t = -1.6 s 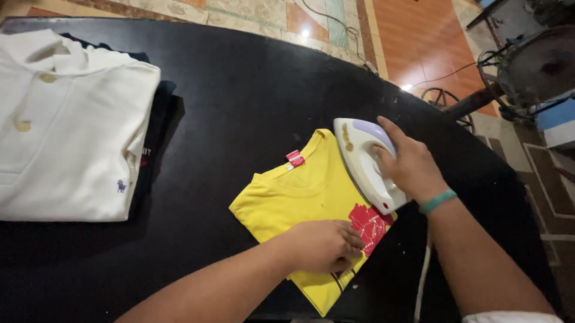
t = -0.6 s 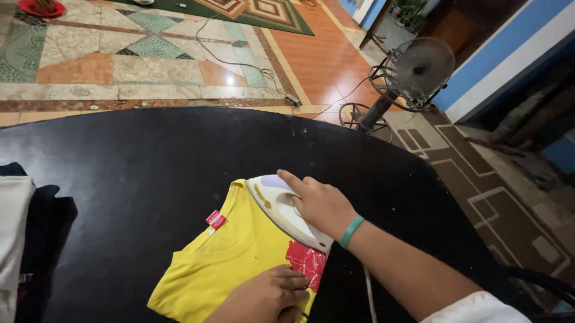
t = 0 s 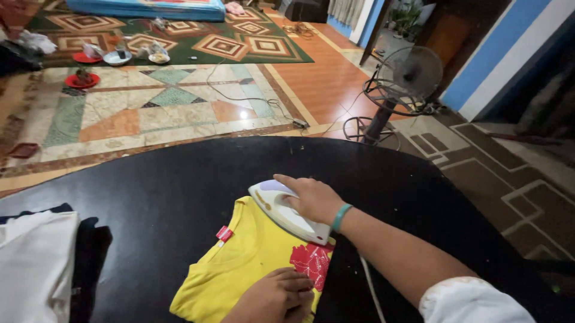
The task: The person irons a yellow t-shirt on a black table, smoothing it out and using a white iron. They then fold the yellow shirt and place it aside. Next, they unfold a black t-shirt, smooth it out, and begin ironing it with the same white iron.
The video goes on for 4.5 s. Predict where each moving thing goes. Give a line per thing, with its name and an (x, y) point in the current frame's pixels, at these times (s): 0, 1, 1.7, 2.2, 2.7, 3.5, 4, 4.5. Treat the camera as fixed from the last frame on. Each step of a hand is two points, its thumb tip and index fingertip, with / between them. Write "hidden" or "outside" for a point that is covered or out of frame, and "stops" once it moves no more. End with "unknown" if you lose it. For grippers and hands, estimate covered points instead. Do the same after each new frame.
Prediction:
white and lavender iron: (287, 211) (297, 229) (294, 209) (325, 248) (319, 230) hidden hidden (274, 295)
yellow t-shirt with red print: (253, 265) (248, 267) (259, 264) (256, 270) (263, 270) (259, 252) (235, 262) (265, 250)
left hand: (311, 298)/(310, 300) (312, 304)/(310, 301) (313, 307)/(319, 299) (320, 302)/(318, 295) outside/(315, 304) (205, 296)/(196, 290) (210, 286)/(212, 267) (193, 308)/(207, 291)
right hand: (283, 199)/(275, 177) (292, 220)/(285, 195) (285, 196)/(286, 175) (323, 241)/(308, 214) (310, 220)/(306, 191) unknown

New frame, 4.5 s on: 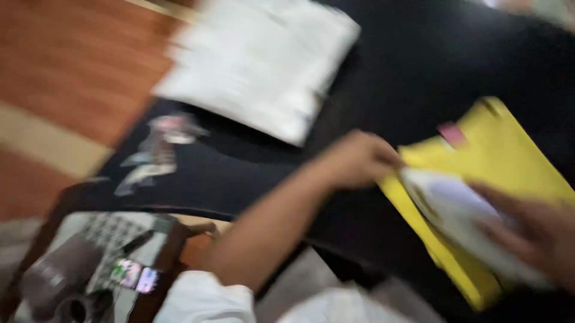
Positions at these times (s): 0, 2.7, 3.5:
white and lavender iron: (467, 223) (524, 281) (472, 213)
yellow t-shirt with red print: (485, 175) (479, 190) (520, 181)
left hand: (388, 172)/(405, 167) (387, 172)/(389, 163) (425, 305)/(467, 301)
right hand: (484, 223)/(473, 185) (553, 290)/(535, 241) (467, 216)/(449, 173)

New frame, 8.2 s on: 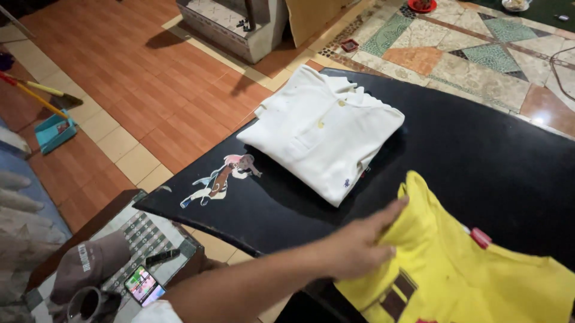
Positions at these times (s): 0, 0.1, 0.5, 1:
yellow t-shirt with red print: (454, 278) (449, 259) (336, 110) (325, 139)
left hand: (390, 248)/(403, 196) (381, 213)/(395, 165) (287, 91)/(293, 54) (276, 113)/(280, 101)

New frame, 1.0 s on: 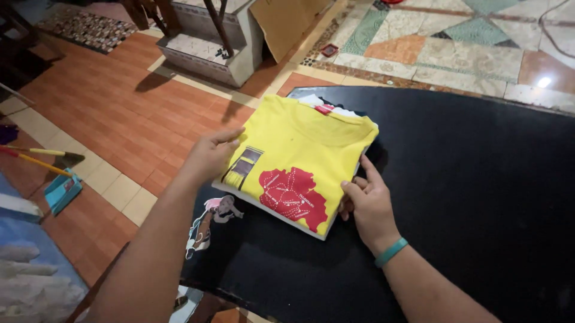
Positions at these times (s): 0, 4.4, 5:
yellow t-shirt with red print: (298, 163) hidden (320, 177)
left hand: (244, 146)/(247, 132) (501, 271)/(511, 234) outside

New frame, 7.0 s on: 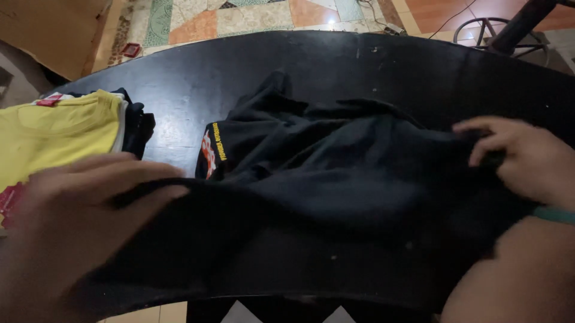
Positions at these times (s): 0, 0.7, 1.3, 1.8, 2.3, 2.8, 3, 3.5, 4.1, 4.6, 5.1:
black t-shirt with orange logo: (332, 184) (343, 222) (331, 210) (321, 199) (332, 177) (312, 179) (314, 175) (309, 173) (298, 164) (298, 169) (312, 167)
left hand: (182, 190)/(179, 172) (246, 234)/(257, 233) (234, 129)/(235, 114) (149, 49)/(137, 14) (201, 93)/(196, 28) (245, 133)/(219, 113) (251, 120)/(231, 100) (209, 131)/(205, 109) (159, 154)/(147, 140) (98, 139)/(106, 115) (150, 140)/(140, 148)
right hand: (515, 170)/(476, 172) (511, 189)/(479, 140) (423, 129)/(419, 126) (496, 127)/(488, 117) (491, 93)/(517, 60) (370, 134)/(384, 106) (385, 126)/(403, 104) (392, 121)/(421, 102) (389, 120)/(417, 101) (393, 119)/(421, 100) (404, 123)/(430, 102)

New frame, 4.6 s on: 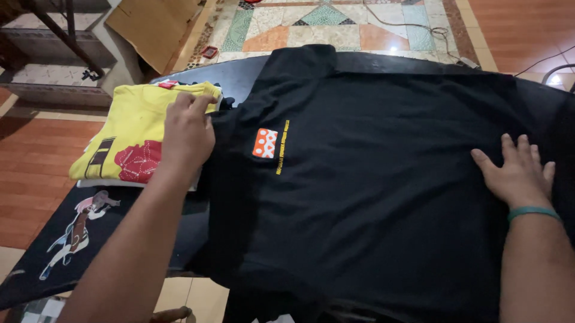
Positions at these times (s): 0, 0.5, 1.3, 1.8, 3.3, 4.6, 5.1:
black t-shirt with orange logo: (368, 179) (378, 181) (377, 177) (384, 177) (381, 184) (381, 194) (381, 188)
left hand: (204, 119)/(216, 100) (236, 128)/(224, 134) (223, 121)/(227, 118) (235, 109)/(243, 114) (235, 120)/(228, 120) (305, 184)/(308, 151) (303, 187)/(308, 156)
right hand: (474, 149)/(507, 136) (484, 156)/(517, 140) (490, 158)/(523, 143) (491, 160)/(522, 144) (488, 161)/(521, 147) (529, 205)/(555, 176) outside

